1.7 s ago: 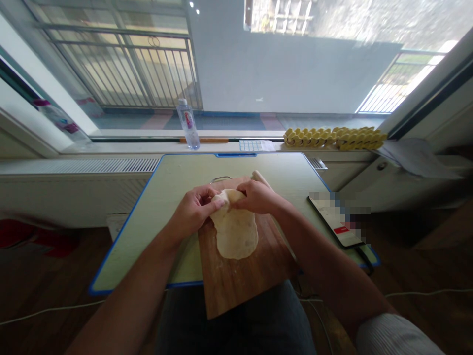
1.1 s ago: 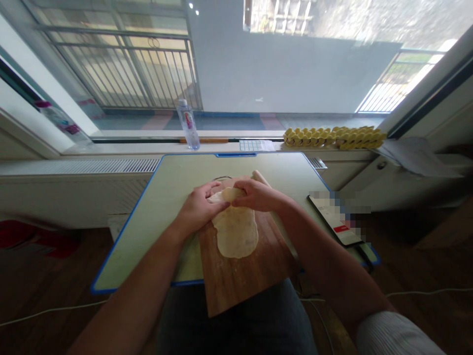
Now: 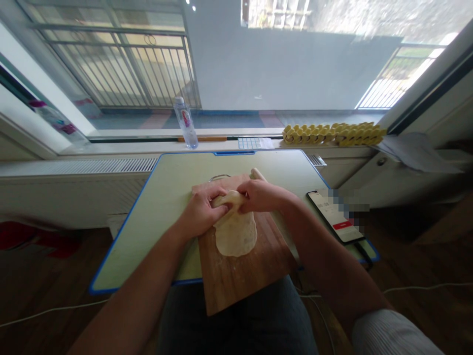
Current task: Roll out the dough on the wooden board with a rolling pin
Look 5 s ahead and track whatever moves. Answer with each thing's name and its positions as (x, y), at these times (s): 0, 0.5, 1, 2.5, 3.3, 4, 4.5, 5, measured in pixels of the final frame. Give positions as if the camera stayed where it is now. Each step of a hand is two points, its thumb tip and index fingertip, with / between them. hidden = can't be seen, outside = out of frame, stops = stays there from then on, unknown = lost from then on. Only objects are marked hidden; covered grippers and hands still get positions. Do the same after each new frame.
left hand: (231, 205)/(231, 201) (231, 202)/(231, 202) (232, 201)/(231, 200) (234, 206)/(227, 200) (236, 212)/(226, 202) (230, 208)/(221, 199) stops
right hand: (241, 211)/(246, 205) (243, 210)/(248, 208) (242, 214)/(245, 211) (234, 231)/(228, 221) (236, 234)/(231, 222) (246, 221)/(247, 218) (250, 226)/(253, 220) (245, 226)/(251, 217)

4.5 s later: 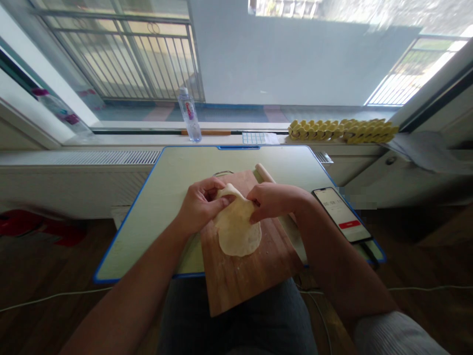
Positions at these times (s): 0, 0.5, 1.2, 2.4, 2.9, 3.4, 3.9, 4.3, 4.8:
flat sheet of dough: (238, 224) (239, 224) (236, 224) (234, 195) (229, 183) (231, 202) (236, 209) (236, 211) (237, 213)
left hand: (234, 202)/(225, 193) (235, 202)/(224, 193) (234, 201)/(223, 194) (219, 182)/(207, 174) (216, 158)/(209, 157) (229, 226)/(242, 225) (241, 249)/(254, 244) (238, 251)/(249, 248) (241, 258)/(251, 254)
right hand: (254, 222)/(257, 216) (248, 222)/(255, 213) (242, 230)/(242, 219) (236, 189)/(241, 187) (237, 175)/(243, 172) (257, 201)/(249, 199) (268, 215)/(259, 213) (265, 228)/(257, 228) (265, 244)/(260, 247)

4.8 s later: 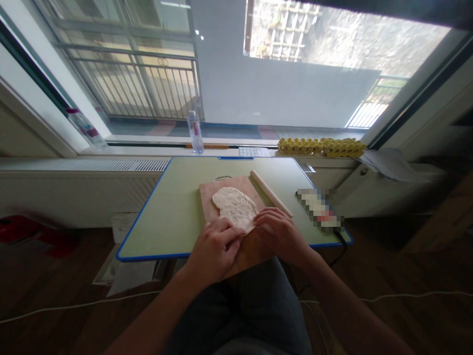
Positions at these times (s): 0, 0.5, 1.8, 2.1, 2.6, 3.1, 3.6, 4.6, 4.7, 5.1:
wooden rolling pin: (270, 192) (272, 193) (240, 169) (233, 176) (236, 183) (232, 184) (230, 181) (235, 178) (236, 181) (236, 177)
left hand: (239, 238)/(247, 236) (224, 206)/(220, 197) (226, 187)/(224, 184) (209, 175)/(213, 175) (227, 188)/(226, 187) (220, 180)/(219, 184) (217, 174)/(216, 179) (220, 175)/(220, 176) (219, 179)/(219, 179) (222, 172)/(223, 174)
right hand: (258, 227)/(254, 229) (274, 205)/(275, 196) (248, 179)/(246, 171) (255, 183)/(251, 179) (248, 183)/(248, 180) (242, 179)/(244, 177) (242, 173)/(244, 173) (246, 183)/(250, 182) (247, 188)/(249, 184) (249, 179)/(253, 181)

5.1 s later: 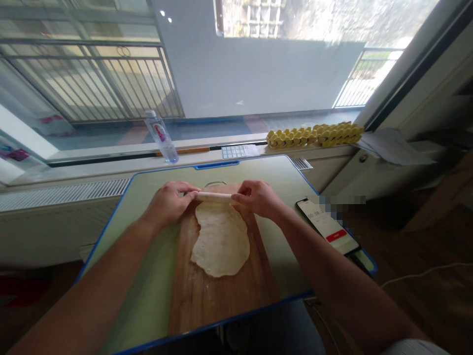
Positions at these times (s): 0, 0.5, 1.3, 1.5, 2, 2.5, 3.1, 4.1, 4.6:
wooden rolling pin: (216, 197) (217, 196) (220, 197) (219, 203) (220, 197) (221, 206) (223, 194) (224, 195) (220, 213)
left hand: (197, 194)/(200, 194) (202, 189)/(203, 191) (207, 188)/(203, 192) (203, 199)/(200, 199) (208, 187)/(206, 191) (201, 202)/(200, 200) (211, 182)/(207, 188) (208, 187)/(208, 190) (201, 203)/(201, 202)
right hand: (234, 197)/(240, 198) (234, 196)/(236, 198) (233, 194)/(239, 197) (231, 209)/(237, 205) (231, 196)/(238, 197) (229, 212)/(235, 207) (235, 190)/(244, 197) (236, 197)/(245, 198) (225, 222)/(237, 221)

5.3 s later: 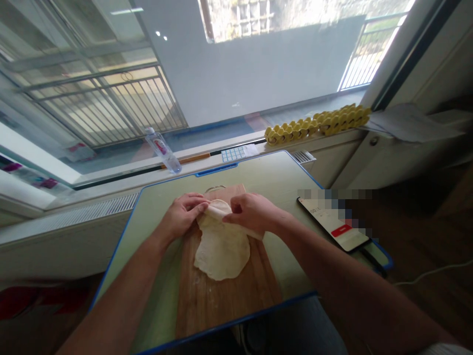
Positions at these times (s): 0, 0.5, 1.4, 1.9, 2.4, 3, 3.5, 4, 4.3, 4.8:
wooden cutting board: (224, 256) (224, 256) (224, 256) (224, 256) (224, 256) (214, 250) (210, 242) (216, 237) (220, 250) (227, 251)
wooden rolling pin: (225, 216) (230, 211) (225, 210) (221, 215) (228, 215) (222, 216) (204, 200) (194, 192) (179, 212) (208, 230)
left hand: (209, 204)/(210, 204) (214, 192)/(217, 191) (208, 197)/(212, 193) (203, 205)/(208, 197) (208, 198)/(210, 189) (187, 202)/(189, 201) unknown
right hand: (224, 220)/(235, 218) (227, 208)/(239, 210) (223, 206)/(237, 207) (221, 210)/(231, 213) (229, 220)/(237, 217) (232, 227)/(239, 224) (214, 205)/(217, 200) (196, 198)/(204, 191) (189, 212)/(194, 206) (233, 222)/(232, 214)

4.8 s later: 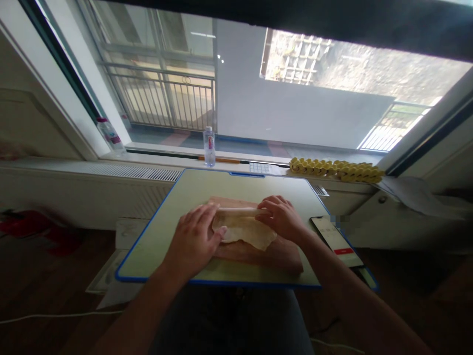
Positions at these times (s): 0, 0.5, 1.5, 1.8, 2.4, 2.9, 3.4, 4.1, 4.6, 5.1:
wooden rolling pin: (240, 212) (250, 211) (251, 215) (249, 207) (251, 213) (251, 219) (250, 205) (251, 210) (250, 209) (253, 211)
left hand: (221, 226)/(219, 206) (244, 228)/(236, 207) (245, 239)/(234, 210) (248, 212)/(236, 196) (248, 228)/(236, 204) (247, 240)/(235, 211) (252, 205)/(240, 193) (245, 200)/(239, 200) (242, 198)/(241, 189) (247, 203)/(243, 197)
right hand: (258, 215)/(258, 209) (259, 217)/(264, 203) (256, 227)/(268, 211) (258, 205)/(266, 198) (260, 221)/(268, 208) (258, 233)/(268, 214) (259, 199)/(266, 196) (260, 211)/(264, 204) (258, 197)/(259, 193) (261, 204)/(262, 197)

